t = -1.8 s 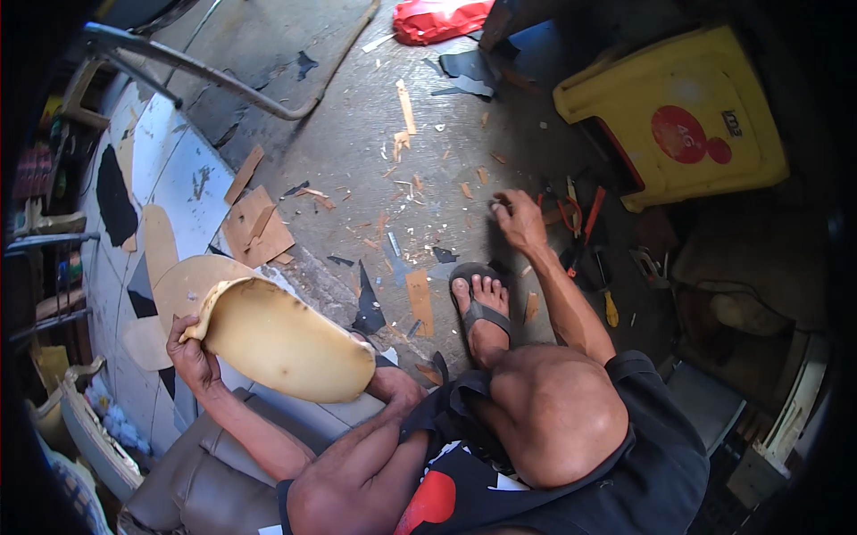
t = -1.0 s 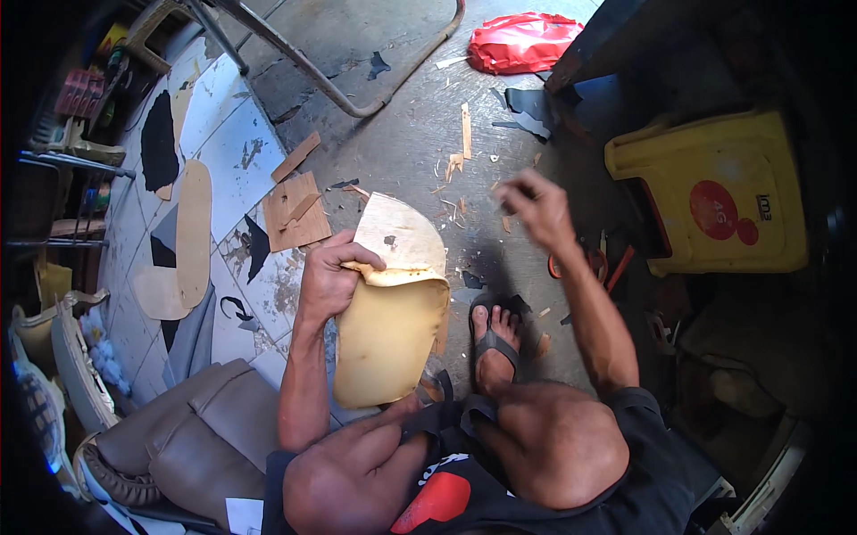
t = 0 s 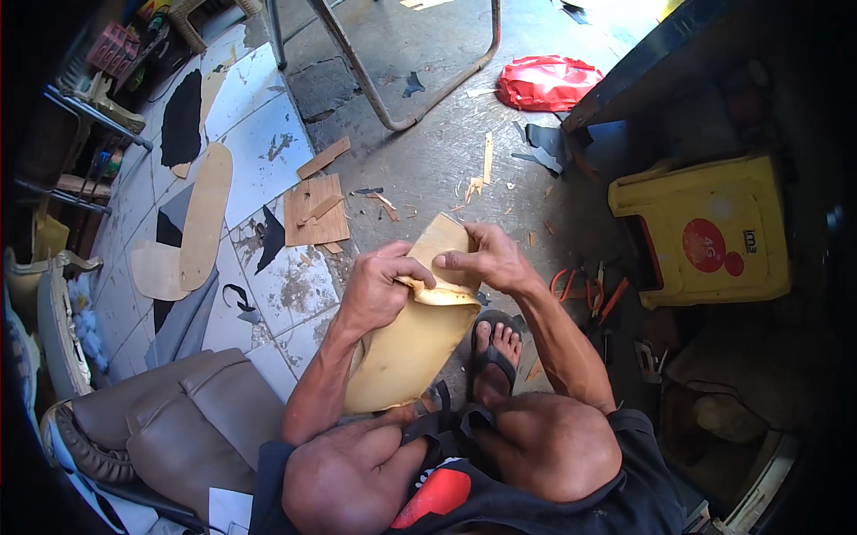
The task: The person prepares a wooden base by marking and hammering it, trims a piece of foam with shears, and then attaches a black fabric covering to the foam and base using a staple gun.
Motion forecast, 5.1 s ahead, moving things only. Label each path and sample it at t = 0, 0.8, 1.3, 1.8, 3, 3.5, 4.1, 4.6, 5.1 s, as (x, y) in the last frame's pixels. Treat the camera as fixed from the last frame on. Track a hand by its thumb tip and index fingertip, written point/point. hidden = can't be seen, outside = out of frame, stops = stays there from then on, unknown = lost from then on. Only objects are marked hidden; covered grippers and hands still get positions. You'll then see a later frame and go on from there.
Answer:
wooden board covered with yellow foam: (415, 316) (421, 317) (409, 321) (395, 319) (401, 315) (395, 310) (389, 318) (390, 323) (373, 277)
left hand: (401, 284)/(428, 277) (422, 258)/(429, 239) (406, 249)/(407, 236) (382, 231)/(395, 213) (383, 238)/(388, 222) (375, 239)/(362, 220) (374, 226)/(357, 226) (370, 199)/(376, 220) (286, 165)/(286, 188)
right hand: (440, 260)/(444, 248) (442, 267)/(444, 248) (428, 279)/(423, 250) (448, 255)/(453, 236) (441, 242)/(435, 251) (437, 236)/(430, 245) (427, 240)/(418, 251) (423, 243)/(412, 261) (438, 236)/(412, 246)

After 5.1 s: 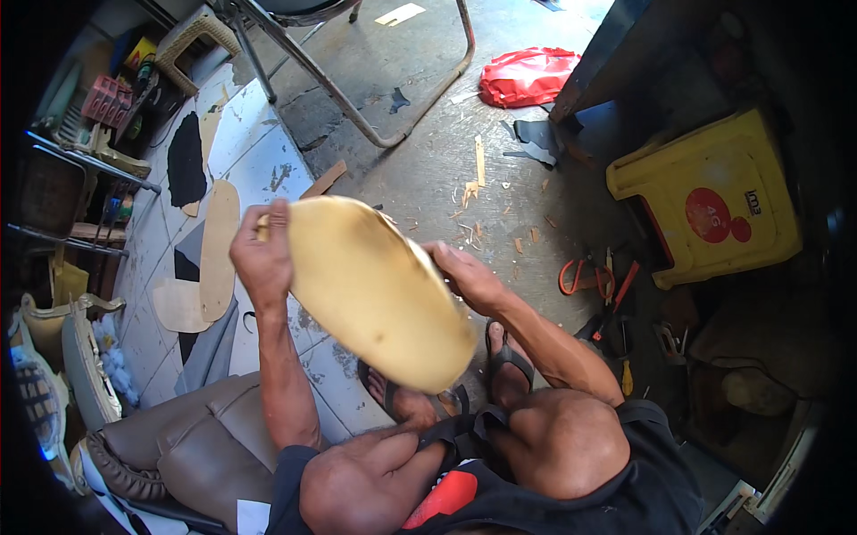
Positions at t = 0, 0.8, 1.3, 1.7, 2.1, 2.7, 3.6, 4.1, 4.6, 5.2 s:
wooden board covered with yellow foam: (375, 292) (402, 301) (413, 315) (394, 303) (392, 296) (374, 275) (444, 226) (435, 236) (426, 254) (424, 244)
left hand: (280, 199)/(284, 219) (289, 264)/(300, 279) (292, 258)/(310, 267) (252, 254)/(273, 265) (246, 256)/(272, 258) (234, 255)/(257, 261) (400, 242)/(392, 238) (373, 244)/(387, 242) (388, 234)/(411, 224) (348, 240)/(352, 228)
right hand: (433, 246)/(412, 258) (446, 265)/(454, 251) (449, 266)/(447, 290) (482, 269)/(482, 292) (489, 255)/(473, 275) (491, 254)/(492, 263) (486, 227)/(489, 237) (479, 228)/(481, 242) (470, 237)/(467, 248) (457, 259)/(461, 246)

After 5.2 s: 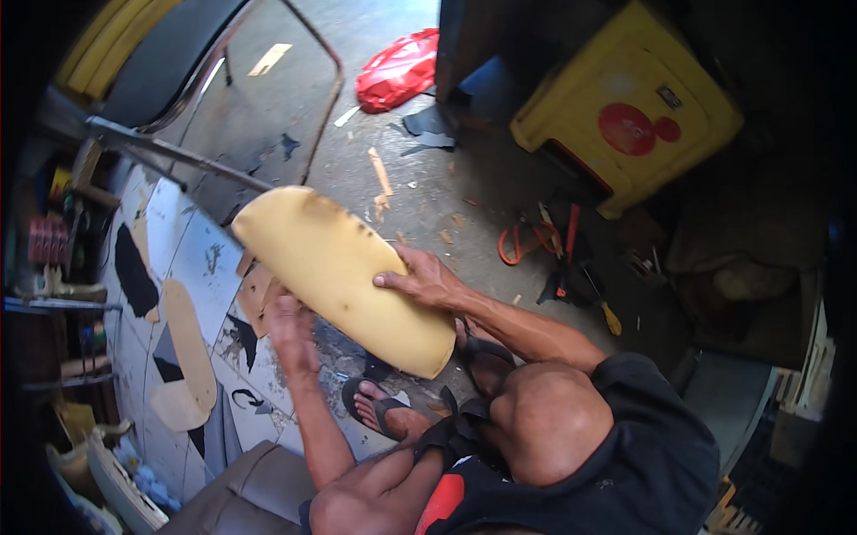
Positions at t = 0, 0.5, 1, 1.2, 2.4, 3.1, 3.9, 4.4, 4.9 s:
wooden board covered with yellow foam: (344, 278) (386, 286) (382, 290) (382, 290) (387, 293) (403, 256) (372, 239) (500, 186) (500, 228)
left hand: (280, 299)/(283, 285) (305, 321)/(302, 310) (317, 331)/(305, 322) (318, 331)/(306, 323) (348, 329)/(342, 323) (375, 319)/(374, 309) (392, 336)/(396, 324) (175, 284)/(170, 288) (164, 298)/(164, 298)
right hand: (377, 280)/(382, 265) (450, 255)/(455, 209) (451, 256)/(467, 234) (451, 253)/(468, 233) (405, 312)/(402, 278) (451, 236)/(441, 232) (411, 226)/(413, 228) (535, 185)/(537, 193) (533, 236)/(542, 226)

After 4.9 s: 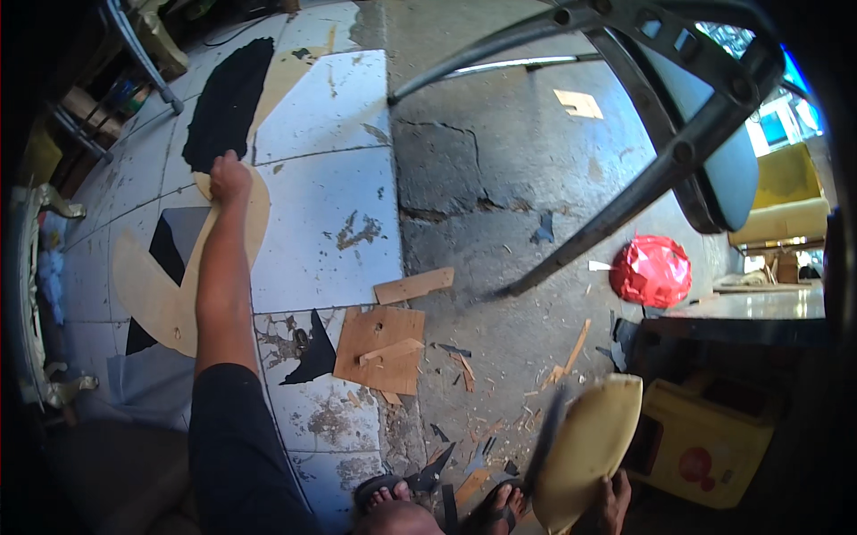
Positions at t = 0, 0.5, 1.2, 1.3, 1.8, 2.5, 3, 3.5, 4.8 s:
wooden board covered with yellow foam: (589, 452) (626, 432) (624, 458) (622, 455) (568, 412) (501, 386) (505, 384) (514, 384) (505, 386)
black fabric piece with grey backing: (226, 107) (212, 194) (533, 451) (533, 430) (501, 325) stops
left hand: (234, 162)/(233, 160) (141, 195)/(144, 188) (672, 359)/(675, 339) (626, 352)/(639, 330) (455, 398)/(446, 389) (473, 386)/(466, 388) (475, 377)/(468, 372) (485, 374)/(478, 367) (485, 370)/(482, 346)
right hand: (607, 483)/(610, 473) (639, 462)/(633, 461) (632, 480)/(629, 475) (632, 479)/(629, 473) (590, 435)/(583, 425) (532, 398)/(525, 393) (535, 395)/(530, 390) (552, 391)/(545, 386) (535, 396)/(537, 384)

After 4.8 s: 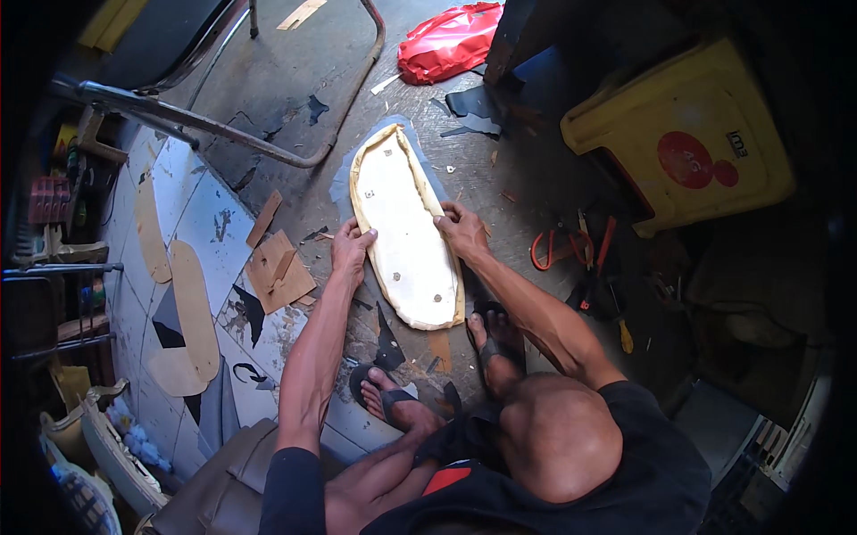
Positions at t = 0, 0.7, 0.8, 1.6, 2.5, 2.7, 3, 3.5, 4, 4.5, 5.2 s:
black fabric piece with grey backing: (341, 190) (347, 203) (348, 204) (342, 211) (344, 203) (340, 199) (354, 189) (346, 197) (345, 206) (347, 211) (352, 222)
metal staple gun: (666, 290) (666, 290) (666, 290) (666, 290) (666, 290) (666, 290) (666, 290) (666, 290) (666, 276) (468, 203) (446, 203)
left hand: (374, 232)/(364, 217) (429, 257)/(421, 213) (430, 257)/(422, 212) (427, 255)/(418, 211) (423, 261)/(425, 217) (417, 263)/(442, 207) (419, 259)/(438, 217) (416, 260)/(426, 221) (417, 263)/(427, 225) (420, 261)/(429, 223) (426, 261)/(432, 225)
right hand: (435, 219)/(439, 208) (446, 216)/(460, 205) (446, 216)/(459, 204) (455, 265)/(459, 257) (437, 234)/(439, 226) (432, 241)/(428, 227) (446, 276)/(440, 265) (639, 321)/(640, 320) (671, 288)/(663, 286) (471, 220)/(476, 201) (462, 214)/(462, 197)

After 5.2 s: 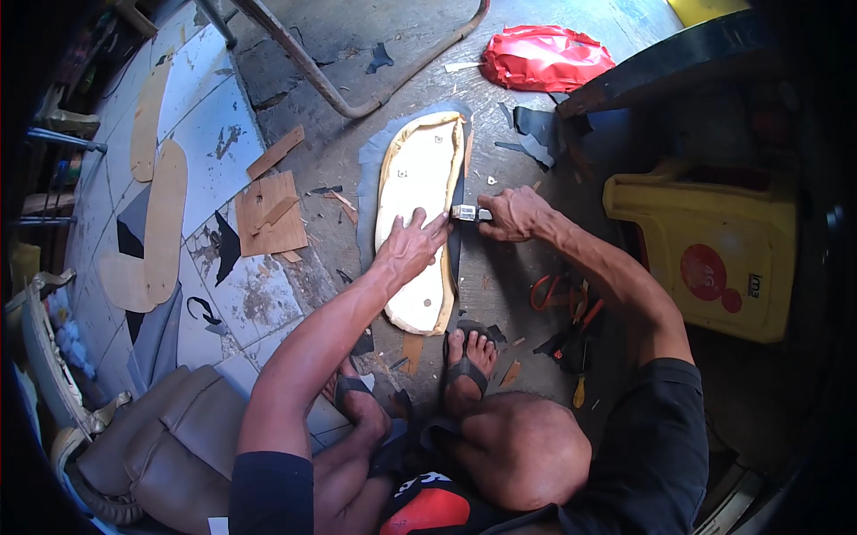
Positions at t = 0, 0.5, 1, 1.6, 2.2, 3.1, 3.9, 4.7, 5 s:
wooden board covered with yellow foam: (419, 223) (417, 223) (417, 224) (418, 222) (411, 225) (421, 282) (410, 295) (400, 306) (399, 306)
black fabric piece with grey backing: (368, 191) (367, 190) (367, 191) (370, 170) (371, 171) (438, 239) (433, 265) stops
metal staple gun: (478, 214) (476, 229) (477, 236) (512, 238) (558, 244) stops
left hand: (427, 258)/(447, 226) (425, 258)/(442, 230) (426, 258)/(440, 230) (399, 219)/(399, 202) (367, 195)/(360, 193) (421, 244)/(414, 228) (399, 267)/(418, 251) (418, 274)/(420, 267) (418, 275)/(419, 266)
right hand: (484, 228)/(488, 211) (486, 242)/(492, 228) (490, 247)/(495, 230) (520, 252)/(521, 229) (441, 244)/(446, 250) (456, 264)/(450, 239) (458, 269)/(427, 259) (455, 277)/(425, 265) (454, 276)/(424, 265)

